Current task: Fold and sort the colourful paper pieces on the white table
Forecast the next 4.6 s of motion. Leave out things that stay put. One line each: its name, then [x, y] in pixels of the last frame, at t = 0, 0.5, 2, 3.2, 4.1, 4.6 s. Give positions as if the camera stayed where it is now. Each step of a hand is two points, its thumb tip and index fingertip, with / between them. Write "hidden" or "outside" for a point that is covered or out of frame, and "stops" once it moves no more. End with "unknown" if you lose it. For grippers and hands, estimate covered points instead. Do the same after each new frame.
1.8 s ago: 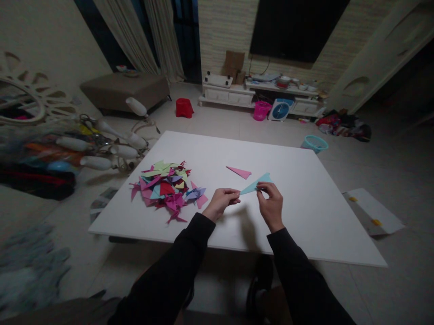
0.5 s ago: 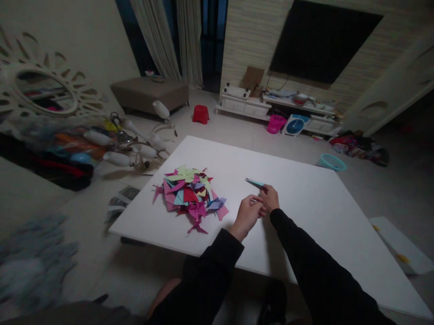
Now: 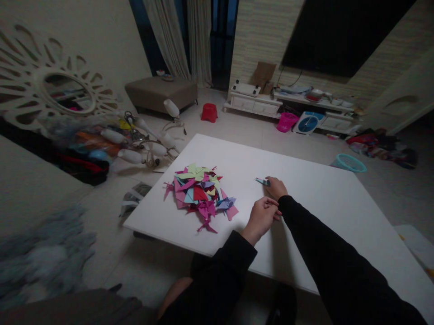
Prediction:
light blue paper plane: [263, 181] [263, 182] [274, 183] stops
red paper plane: [199, 194] [199, 194] hidden [299, 206] stops
left hand: [276, 209]/[279, 206] [274, 208]/[277, 205] [271, 203]/[275, 198] [312, 226]/[301, 215] [308, 221]/[299, 212] [312, 224]/[301, 215]

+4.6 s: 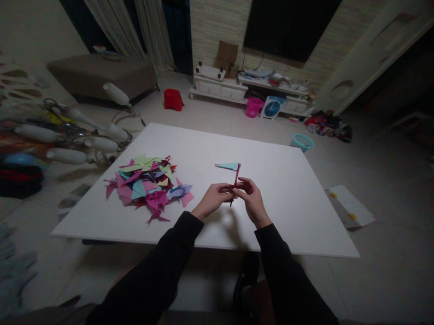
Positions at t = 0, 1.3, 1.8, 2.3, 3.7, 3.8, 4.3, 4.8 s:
red paper plane: [235, 181] [247, 183] [232, 171] [239, 173] stops
left hand: [240, 196]/[237, 190] [234, 193]/[233, 188] [223, 179]/[225, 183] [231, 184]/[232, 187] [239, 196]/[234, 191] [238, 194]/[233, 189] [237, 193]/[234, 188] [236, 190]/[233, 186]
right hand: [234, 190]/[239, 180] [236, 186]/[238, 186] [238, 184]/[243, 187] [237, 187]/[237, 186] stops

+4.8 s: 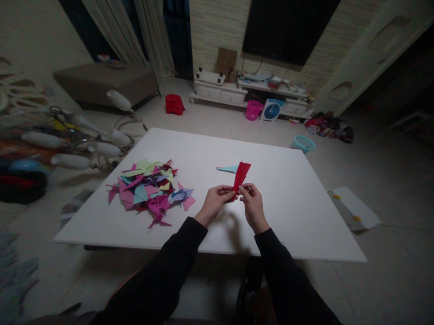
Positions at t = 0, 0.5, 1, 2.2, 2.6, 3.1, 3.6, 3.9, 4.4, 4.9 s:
left hand: [238, 193]/[234, 190] [237, 194]/[233, 190] [232, 188]/[224, 186] [240, 196]/[239, 194] [238, 194]/[236, 190] [241, 197]/[238, 193] [240, 197]/[240, 193] [238, 193]/[240, 194] [238, 193]/[234, 192] [236, 191]/[237, 193]
right hand: [239, 186]/[241, 188] [239, 188]/[242, 189] [241, 187]/[246, 186] [241, 189]/[253, 181] [239, 187]/[243, 185] [239, 187]/[242, 189] [240, 187]/[243, 191] [241, 186]/[244, 189] [240, 189]/[243, 191] [241, 189]/[239, 188]

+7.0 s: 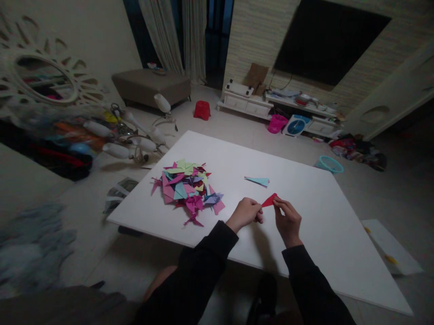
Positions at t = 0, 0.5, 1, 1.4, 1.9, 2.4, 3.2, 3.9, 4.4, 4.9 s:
red paper plane: [270, 200] [268, 189] [256, 178] [255, 179] [260, 179] stops
light blue paper plane: [180, 191] [180, 191] [180, 191] [180, 191] [180, 191] [180, 191] [222, 191] [276, 220] [289, 198] [290, 196]
left hand: [260, 210]/[263, 215] [251, 197]/[252, 205] [259, 207]/[261, 211] [260, 210]/[262, 214] [262, 205]/[265, 204] [260, 203]/[261, 202] [252, 197]/[255, 196] [264, 223]/[270, 212] [287, 217]/[282, 206] [289, 216]/[278, 207]
right hand: [275, 205]/[271, 204] [272, 194]/[269, 191] [258, 181]/[256, 180] [255, 183]/[253, 177] [242, 179]/[241, 174] [182, 193]/[185, 188] [238, 194]/[241, 193] [288, 213]/[287, 206] [292, 205]/[289, 199] [287, 207]/[285, 200]

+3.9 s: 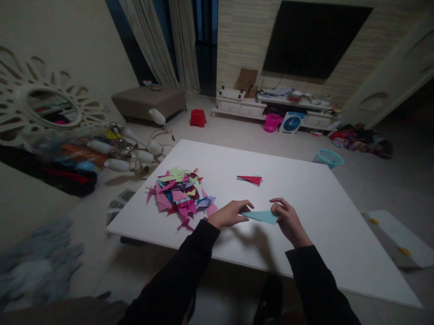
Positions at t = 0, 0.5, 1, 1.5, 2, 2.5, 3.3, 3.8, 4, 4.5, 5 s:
light blue paper plane: [262, 217] [273, 194] [274, 193] [272, 190] [270, 191] [268, 188] [271, 193] [270, 189] [274, 190] [275, 191] [270, 190]
left hand: [249, 221]/[255, 210] [268, 212]/[266, 203] [269, 212]/[262, 204] [266, 205]/[262, 200] [269, 207]/[266, 204] [265, 201]/[259, 199] [263, 203]/[261, 202] [267, 207]/[263, 203] [269, 211]/[268, 206] [268, 207]/[264, 204] [265, 204]/[262, 204]
right hand: [272, 209]/[271, 202] [272, 200]/[272, 196] [267, 203]/[267, 196] [266, 199]/[267, 194] [270, 202]/[270, 196] [267, 198]/[270, 197] [266, 200]/[270, 197] [272, 199]/[272, 198] [273, 200]/[269, 197] [271, 198]/[270, 197] [271, 199]/[270, 203]

